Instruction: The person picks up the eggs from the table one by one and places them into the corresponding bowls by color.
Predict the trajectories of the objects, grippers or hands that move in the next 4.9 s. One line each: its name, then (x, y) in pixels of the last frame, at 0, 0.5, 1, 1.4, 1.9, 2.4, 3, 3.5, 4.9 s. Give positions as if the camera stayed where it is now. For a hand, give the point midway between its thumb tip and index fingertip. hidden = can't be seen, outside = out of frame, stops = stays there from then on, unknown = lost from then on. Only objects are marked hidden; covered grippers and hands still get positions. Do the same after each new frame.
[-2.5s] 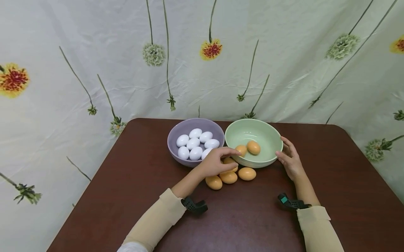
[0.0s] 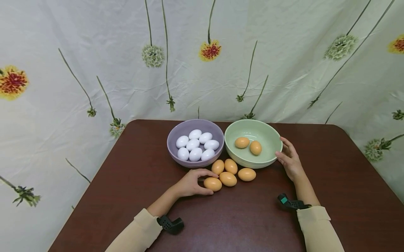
brown egg: (213, 184) (212, 183) (218, 176) (225, 170) (233, 160) (240, 150) (249, 146) (249, 148) (247, 154)
left hand: (208, 185) (208, 184) (214, 177) (219, 172) (228, 161) (235, 151) (244, 146) (244, 149) (241, 155)

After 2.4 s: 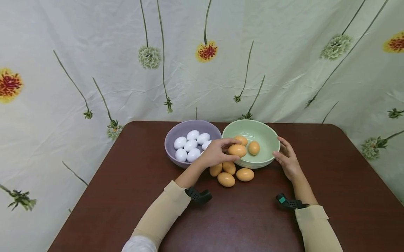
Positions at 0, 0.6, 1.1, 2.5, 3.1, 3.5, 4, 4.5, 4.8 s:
brown egg: (237, 150) (245, 146) (245, 148) (244, 155) (246, 154) (238, 151) stops
left hand: (232, 151) (241, 146) (242, 149) (239, 155) (240, 154) (243, 147) (241, 149) (234, 154) (231, 161)

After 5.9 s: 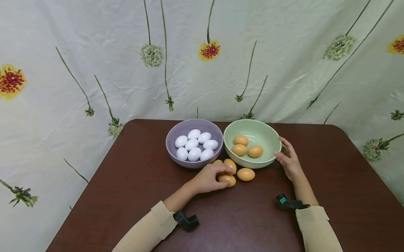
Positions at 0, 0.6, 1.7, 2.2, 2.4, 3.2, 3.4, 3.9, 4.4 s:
brown egg: (227, 181) (229, 186) hidden (228, 183) (228, 181) (238, 171) (242, 168) (248, 158) (247, 151)
left hand: (225, 178) (226, 187) unknown

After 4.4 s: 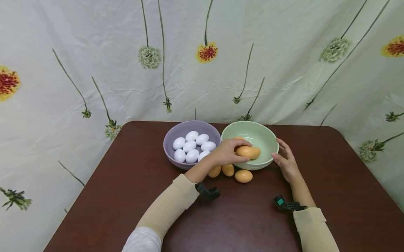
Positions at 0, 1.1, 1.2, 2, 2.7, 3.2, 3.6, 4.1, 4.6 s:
left hand: (242, 153) (243, 156) (243, 156) (241, 159) (243, 156) (244, 146) (242, 147) (234, 154) (225, 164)

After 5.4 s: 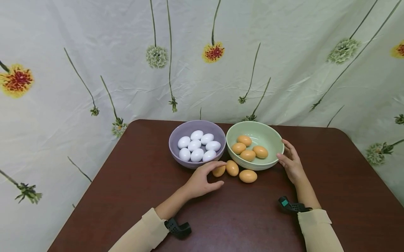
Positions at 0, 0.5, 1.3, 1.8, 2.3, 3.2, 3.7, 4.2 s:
brown egg: (219, 170) (219, 171) (221, 179) (221, 180) (222, 176) (230, 165) (236, 156) (244, 152)
left hand: (217, 173) (219, 172) (217, 179) (217, 179) (218, 176) (225, 166) (231, 157) (240, 152)

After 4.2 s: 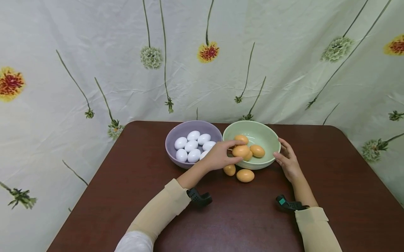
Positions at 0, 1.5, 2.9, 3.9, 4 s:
brown egg: (241, 151) (252, 153) (250, 158) (254, 157) (254, 157)
left hand: (236, 152) (247, 154) (244, 157) (242, 146) (239, 147)

